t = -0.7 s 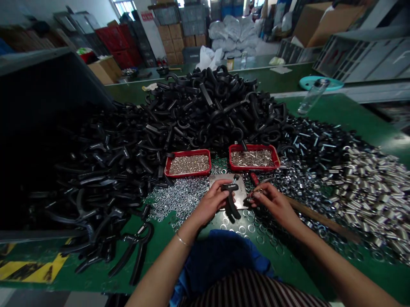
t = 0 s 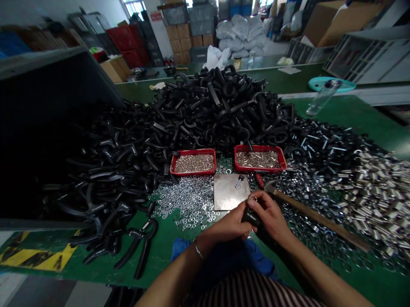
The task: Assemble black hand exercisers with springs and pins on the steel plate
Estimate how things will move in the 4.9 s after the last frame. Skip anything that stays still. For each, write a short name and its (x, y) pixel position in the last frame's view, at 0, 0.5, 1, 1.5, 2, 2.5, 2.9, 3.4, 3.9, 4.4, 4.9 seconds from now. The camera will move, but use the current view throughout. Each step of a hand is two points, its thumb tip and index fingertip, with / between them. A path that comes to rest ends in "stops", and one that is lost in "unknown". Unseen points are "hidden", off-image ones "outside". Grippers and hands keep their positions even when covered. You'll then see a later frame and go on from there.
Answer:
black T-shaped exerciser handle: (250, 218) (207, 205) (227, 189) (236, 189) (232, 190) (237, 192) (238, 196) (234, 193) (235, 195) stops
metal spring: (252, 201) (200, 186) (230, 187) (240, 185) (227, 180) (236, 183) (237, 184) (232, 182) (233, 186) (231, 188) (226, 182)
adjusting screw with black knob: (240, 181) (238, 183) (263, 188) (254, 199) (246, 197) (248, 196) (246, 197) (240, 195) stops
left hand: (258, 227)/(257, 209) (208, 188)/(212, 192) (233, 191)/(233, 191) (247, 189)/(245, 190) (236, 183)/(235, 186) (244, 187)/(244, 190) (245, 188)/(243, 192) (239, 184)/(236, 190) (240, 185)/(241, 187) (240, 188)/(240, 189) (231, 183)/(233, 189)
right hand: (251, 202)/(251, 202) (243, 181)/(234, 180) (266, 192)/(267, 188) (263, 200)/(264, 197) (256, 202)/(256, 198) (256, 206)/(253, 200) (251, 198)/(250, 200) (246, 194)/(244, 204) (244, 200)/(245, 212) (246, 197)/(243, 214) (241, 202)/(243, 194)

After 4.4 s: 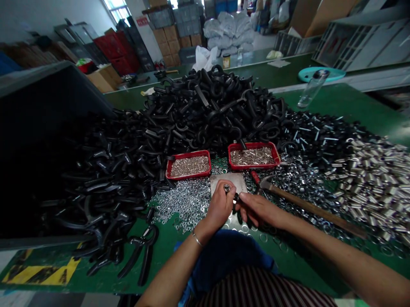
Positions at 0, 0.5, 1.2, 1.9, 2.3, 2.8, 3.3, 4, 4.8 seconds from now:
black T-shaped exerciser handle: (233, 197) (232, 196) (236, 188) (231, 192) (231, 192) (232, 195) (232, 193) (251, 212) (250, 199)
black hooked exerciser handle: hidden hidden hidden hidden hidden hidden hidden (170, 162) (231, 200)
metal spring: (227, 188) (221, 183) (238, 185) (239, 185) (239, 185) hidden hidden hidden (251, 176)
wooden-handled hammer: (304, 205) (304, 205) (304, 205) (304, 202) (301, 203) (290, 200) (284, 201) (290, 211) (290, 211)
left hand: (234, 188)/(234, 188) (225, 184)/(228, 189) (243, 191)/(237, 188) (247, 156)/(247, 157) (234, 173)/(234, 173) (237, 184)/(232, 184) (237, 201)/(231, 174) (188, 154)/(189, 146) (238, 204)/(233, 192)
right hand: (240, 197)/(239, 213) (236, 202)/(237, 194) (251, 200)/(251, 204) (292, 201)/(288, 195) (286, 201)/(290, 202) (275, 196)/(273, 192) (265, 199)/(255, 182) (259, 191)/(251, 194) (255, 171)/(243, 176)

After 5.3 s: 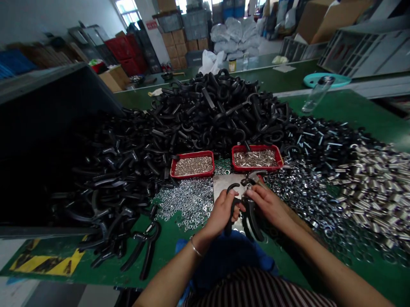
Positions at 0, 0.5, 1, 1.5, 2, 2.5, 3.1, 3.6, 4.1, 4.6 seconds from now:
black T-shaped exerciser handle: (252, 217) (252, 221) (248, 216) (238, 220) (231, 199) (231, 199) (231, 199) (231, 199) (231, 199) (237, 197)
black hooked exerciser handle: (231, 203) (237, 195) (235, 191) (237, 194) (224, 188) (224, 188) (224, 188) (224, 188) (224, 188) (229, 184)
wooden-handled hammer: (292, 213) (292, 213) (292, 213) (292, 213) (292, 213) (292, 213) (292, 213) (292, 213) (278, 207) (281, 198)
left hand: (233, 189)/(238, 194) (241, 190)/(242, 197) (238, 191)/(237, 191) (248, 208)/(236, 194) (242, 155)/(243, 158) (244, 159)/(243, 159) (221, 191)/(222, 192) (217, 186)/(220, 184) (229, 184)/(228, 186) (241, 201)/(235, 192)
right hand: (249, 190)/(251, 198) (246, 193)/(251, 200) (245, 192)/(251, 200) (238, 196)/(238, 196) (248, 159)/(250, 158) (259, 148)/(256, 148) (240, 177)/(241, 180) (235, 176)/(236, 177) (259, 186)/(267, 182) (263, 188)/(263, 186)

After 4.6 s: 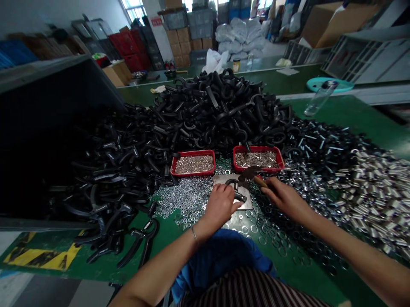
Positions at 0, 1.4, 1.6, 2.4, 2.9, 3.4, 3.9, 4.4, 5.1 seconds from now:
black T-shaped exerciser handle: (238, 197) (227, 193) (227, 192) (227, 192) (227, 194) (227, 192) (227, 196) stops
black hooked exerciser handle: (231, 183) (237, 193) (237, 192) (237, 193) (238, 195) (235, 196) (238, 194) stops
adjusting screw with black knob: (244, 200) hidden hidden hidden hidden hidden (219, 188) stops
wooden-handled hammer: (284, 199) hidden hidden hidden hidden hidden (288, 216) hidden hidden
red-handled screwdriver: hidden (251, 166) (249, 167) (254, 158) (247, 171) (228, 174) (258, 172) hidden hidden
left hand: (242, 201)/(236, 191) (233, 197)/(229, 185) (233, 197)/(229, 185) (233, 197)/(229, 185) (233, 198)/(228, 185) (233, 196)/(228, 186) (194, 163)/(194, 162) (186, 161)/(188, 161) (204, 174)/(206, 173)
right hand: (264, 189)/(264, 187) (249, 168)/(250, 170) (242, 170)/(245, 173) (251, 159)/(246, 162) (239, 175)/(243, 174) (226, 179)/(228, 177) (254, 175)/(252, 172) (201, 165)/(201, 166) (243, 182)/(244, 184)

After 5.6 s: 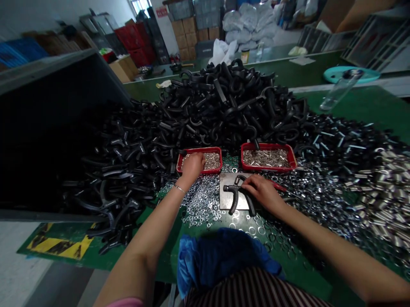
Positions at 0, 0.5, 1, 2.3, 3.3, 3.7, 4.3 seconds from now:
wooden-handled hammer: hidden hidden (305, 219) (276, 198) (287, 201) (297, 205) (299, 203)
left hand: (203, 160)/(204, 160) (214, 167)/(215, 167) (239, 187)/(236, 187) (240, 200)/(234, 185) (222, 168)/(219, 167) (242, 175)/(243, 174) (244, 174)/(244, 177)
right hand: (244, 186)/(245, 187) (241, 190)/(240, 191) (281, 201)/(275, 197) (255, 191)/(260, 196) (267, 190)/(263, 189) (277, 192)/(278, 199) (277, 190)/(273, 194)

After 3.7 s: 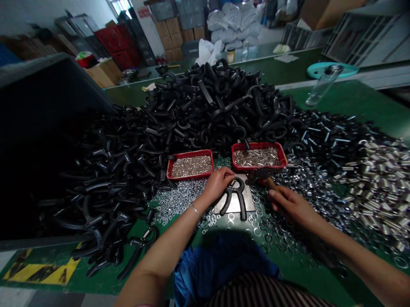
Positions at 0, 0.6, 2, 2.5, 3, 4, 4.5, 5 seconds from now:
black T-shaped exerciser handle: (228, 198) (228, 198) (229, 198) (195, 206) (141, 235) hidden hidden hidden
black hooked exerciser handle: (241, 198) (241, 198) (241, 201) (208, 210) (155, 247) hidden hidden hidden
wooden-handled hammer: (288, 205) (288, 205) (275, 188) (285, 195) (309, 195) (314, 200) stops
metal spring: hidden hidden hidden hidden hidden (329, 184) (291, 180) (243, 193)
left hand: (233, 177)/(235, 176) (236, 175)/(236, 178) (237, 202)/(229, 194) (196, 217)/(192, 215) (162, 241)/(161, 234) (197, 198)/(196, 194) (247, 194)/(247, 190) (243, 195)/(241, 193)
right hand: (269, 192)/(270, 199) (269, 190)/(265, 193) (252, 186)/(255, 190) (270, 200)/(270, 190) (282, 191)/(280, 181) (327, 186)/(327, 185) (300, 183)/(292, 175) (245, 187)/(247, 193)

